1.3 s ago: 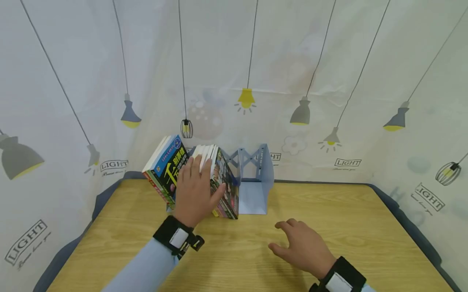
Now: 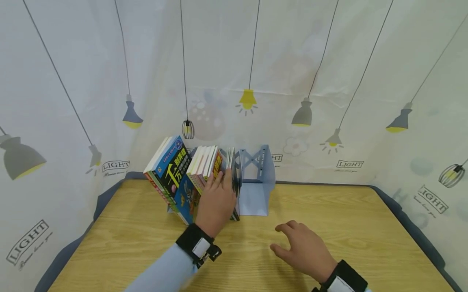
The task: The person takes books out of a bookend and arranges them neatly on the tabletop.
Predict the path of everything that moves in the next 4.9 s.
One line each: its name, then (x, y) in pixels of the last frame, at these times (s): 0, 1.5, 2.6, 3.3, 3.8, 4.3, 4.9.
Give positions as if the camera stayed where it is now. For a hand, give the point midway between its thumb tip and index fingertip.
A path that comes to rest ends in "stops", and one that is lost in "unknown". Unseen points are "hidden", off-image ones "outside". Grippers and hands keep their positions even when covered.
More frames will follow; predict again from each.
dark Sherlock Holmes comic book: (235, 182) (227, 196) (247, 233) (277, 212) (301, 206) (317, 208) (308, 218)
left hand: (233, 179) (218, 199) (227, 215) (223, 211) (217, 214) (219, 217) (219, 220)
right hand: (271, 235) (277, 232) (270, 232) (299, 217) (319, 212) (333, 213) (326, 216)

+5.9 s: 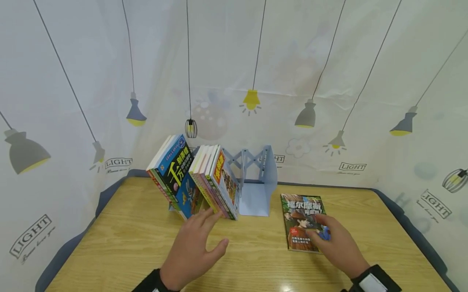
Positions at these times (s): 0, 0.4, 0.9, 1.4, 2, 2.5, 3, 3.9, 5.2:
pale blue book with red and yellow title: (226, 182) (226, 182) (226, 182) (226, 182) (226, 182) (230, 181) (233, 180) (238, 181) (229, 205)
left hand: (227, 221) (232, 225) (233, 224) (227, 196) (222, 171) (232, 171) (234, 173) (237, 190) (212, 208)
right hand: (305, 217) (274, 231) (267, 235) (266, 244) (261, 244) (259, 246) (258, 252) (258, 255) (267, 252)

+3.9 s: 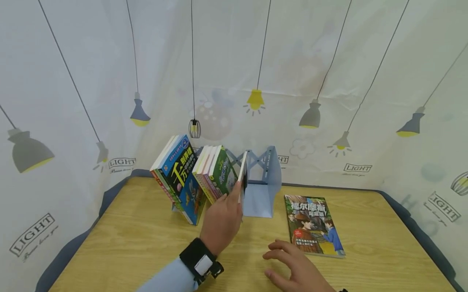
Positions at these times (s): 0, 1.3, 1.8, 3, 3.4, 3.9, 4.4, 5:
pale blue book with red and yellow title: (242, 182) (233, 207) (247, 235) (264, 245) (282, 236) (310, 222) (324, 215) (317, 220)
left hand: (241, 191) (216, 209) (225, 222) (231, 221) (229, 222) (226, 221) (225, 222) (224, 224)
right hand: (262, 257) (271, 254) (281, 237) (292, 243) (306, 235) (329, 224) (344, 217) (337, 217)

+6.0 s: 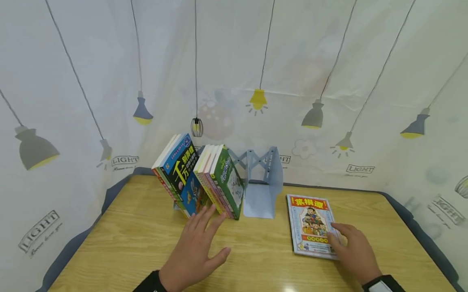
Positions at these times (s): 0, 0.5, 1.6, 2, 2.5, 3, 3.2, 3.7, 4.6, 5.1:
green Diary of a Wimpy Kid book: (228, 182) (228, 182) (228, 182) (228, 182) (233, 182) (237, 181) (237, 181) (242, 179) (241, 180) (236, 182)
left hand: (229, 225) (233, 226) (225, 192) (222, 170) (228, 168) (236, 172) (236, 172) (241, 176) (239, 177) (235, 178)
right hand: (324, 224) (286, 230) (264, 256) (264, 256) (263, 257) (264, 257) (263, 256) (265, 255) (268, 256) (270, 257)

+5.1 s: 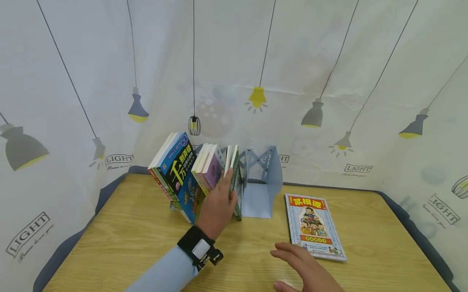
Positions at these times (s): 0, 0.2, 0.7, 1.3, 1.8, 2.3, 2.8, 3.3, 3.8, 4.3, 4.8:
green Diary of a Wimpy Kid book: (235, 182) (235, 183) (229, 192) (250, 238) (258, 248) (262, 250) (281, 234) (309, 222) (326, 218) (319, 224) (315, 227)
left hand: (234, 178) (231, 179) (219, 186) (229, 207) (233, 214) (234, 210) (235, 214) (231, 219) (230, 222) (229, 225) (231, 227)
right hand: (269, 259) (268, 256) (270, 253) (280, 235) (280, 246) (284, 251) (301, 236) (327, 227) (345, 224) (338, 223) (333, 224)

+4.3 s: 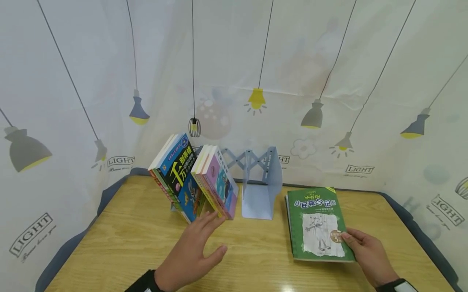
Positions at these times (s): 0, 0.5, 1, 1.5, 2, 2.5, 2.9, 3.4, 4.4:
pink-purple book with teal picture: (222, 182) (222, 182) (222, 182) (222, 182) (222, 182) (222, 182) (222, 182) (229, 183) (235, 183)
left hand: (229, 225) (230, 228) (232, 227) (236, 230) (237, 225) (214, 170) (216, 167) (226, 168) (232, 179)
right hand: (339, 224) (335, 225) (318, 229) (285, 240) (275, 252) (277, 254) (278, 255) (279, 255) (288, 250)

